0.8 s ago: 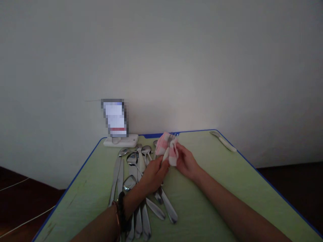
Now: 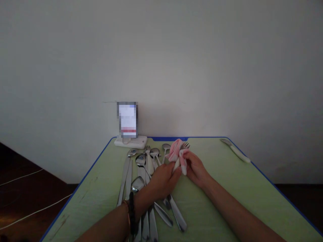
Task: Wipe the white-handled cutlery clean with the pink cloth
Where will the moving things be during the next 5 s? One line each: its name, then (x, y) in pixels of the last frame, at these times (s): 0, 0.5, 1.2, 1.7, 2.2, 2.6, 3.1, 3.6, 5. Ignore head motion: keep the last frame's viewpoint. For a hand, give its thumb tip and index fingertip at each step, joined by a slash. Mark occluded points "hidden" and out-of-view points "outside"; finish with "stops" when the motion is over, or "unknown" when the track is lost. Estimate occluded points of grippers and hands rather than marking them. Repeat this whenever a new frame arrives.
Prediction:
white-handled fork: (179, 159) (180, 156) (180, 155) (182, 161) (182, 163) (183, 162) (187, 164) (187, 164) (185, 166)
pink and white cloth: (178, 154) (180, 153) (180, 154) (185, 150) (184, 151) (184, 151) (183, 151) (182, 152) (181, 154)
left hand: (180, 168)/(179, 174) (180, 165)/(179, 173) (181, 165)/(180, 173) (184, 168)/(180, 176) (185, 173)/(187, 168) (182, 173)/(186, 160) (191, 187)/(197, 181) (190, 187)/(195, 183) (191, 189)/(194, 188)
right hand: (182, 155)/(182, 154) (191, 148)/(186, 151) (188, 147)/(181, 148) (187, 150)/(186, 147) (185, 149)/(183, 147) unknown

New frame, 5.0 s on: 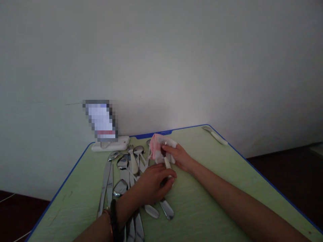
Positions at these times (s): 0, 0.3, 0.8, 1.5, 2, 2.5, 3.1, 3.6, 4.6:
white-handled fork: (166, 159) (168, 157) (167, 148) (166, 148) (166, 144) (166, 143) (166, 143) (167, 146) (166, 142)
pink and white cloth: (161, 147) (162, 147) (167, 143) (165, 145) (163, 146) stops
left hand: (172, 180)/(176, 179) (171, 175)/(177, 175) (163, 163)/(164, 151) (165, 160)/(165, 170) (166, 162)/(164, 171) (163, 160)/(164, 177) (165, 161)/(165, 170) (167, 162)/(165, 167) (164, 159)/(161, 178)
right hand: (162, 148)/(161, 146) (165, 147)/(164, 144) (167, 140)/(164, 139) (165, 142)/(163, 141) (165, 149)/(160, 145) (164, 147)/(161, 147) (165, 148)/(162, 146) (166, 140)/(161, 141) (163, 146)/(160, 144)

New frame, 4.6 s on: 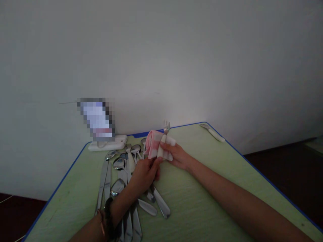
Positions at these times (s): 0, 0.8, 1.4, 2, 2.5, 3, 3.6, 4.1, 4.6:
white-handled fork: (163, 140) (163, 140) (163, 142) (163, 148) (162, 150) (160, 146) (155, 143) (158, 148) (157, 151)
pink and white cloth: (159, 144) (158, 146) (159, 146) (161, 143) (160, 144) (162, 140) (164, 139) (166, 142) (164, 142)
left hand: (161, 157)/(158, 176) (161, 156)/(159, 172) (162, 158)/(161, 169) (162, 160)/(160, 168) (163, 159)/(161, 170) (156, 153)/(157, 164) (150, 150)/(154, 162) (157, 153)/(158, 158) (158, 156)/(160, 157)
right hand: (160, 143)/(157, 142) (160, 146)/(155, 146) (160, 145)/(158, 147) (164, 137)/(162, 140) (163, 138)/(161, 141) (164, 140)/(163, 135) (172, 133)/(164, 132) (166, 136)/(163, 135) (164, 137)/(161, 137)

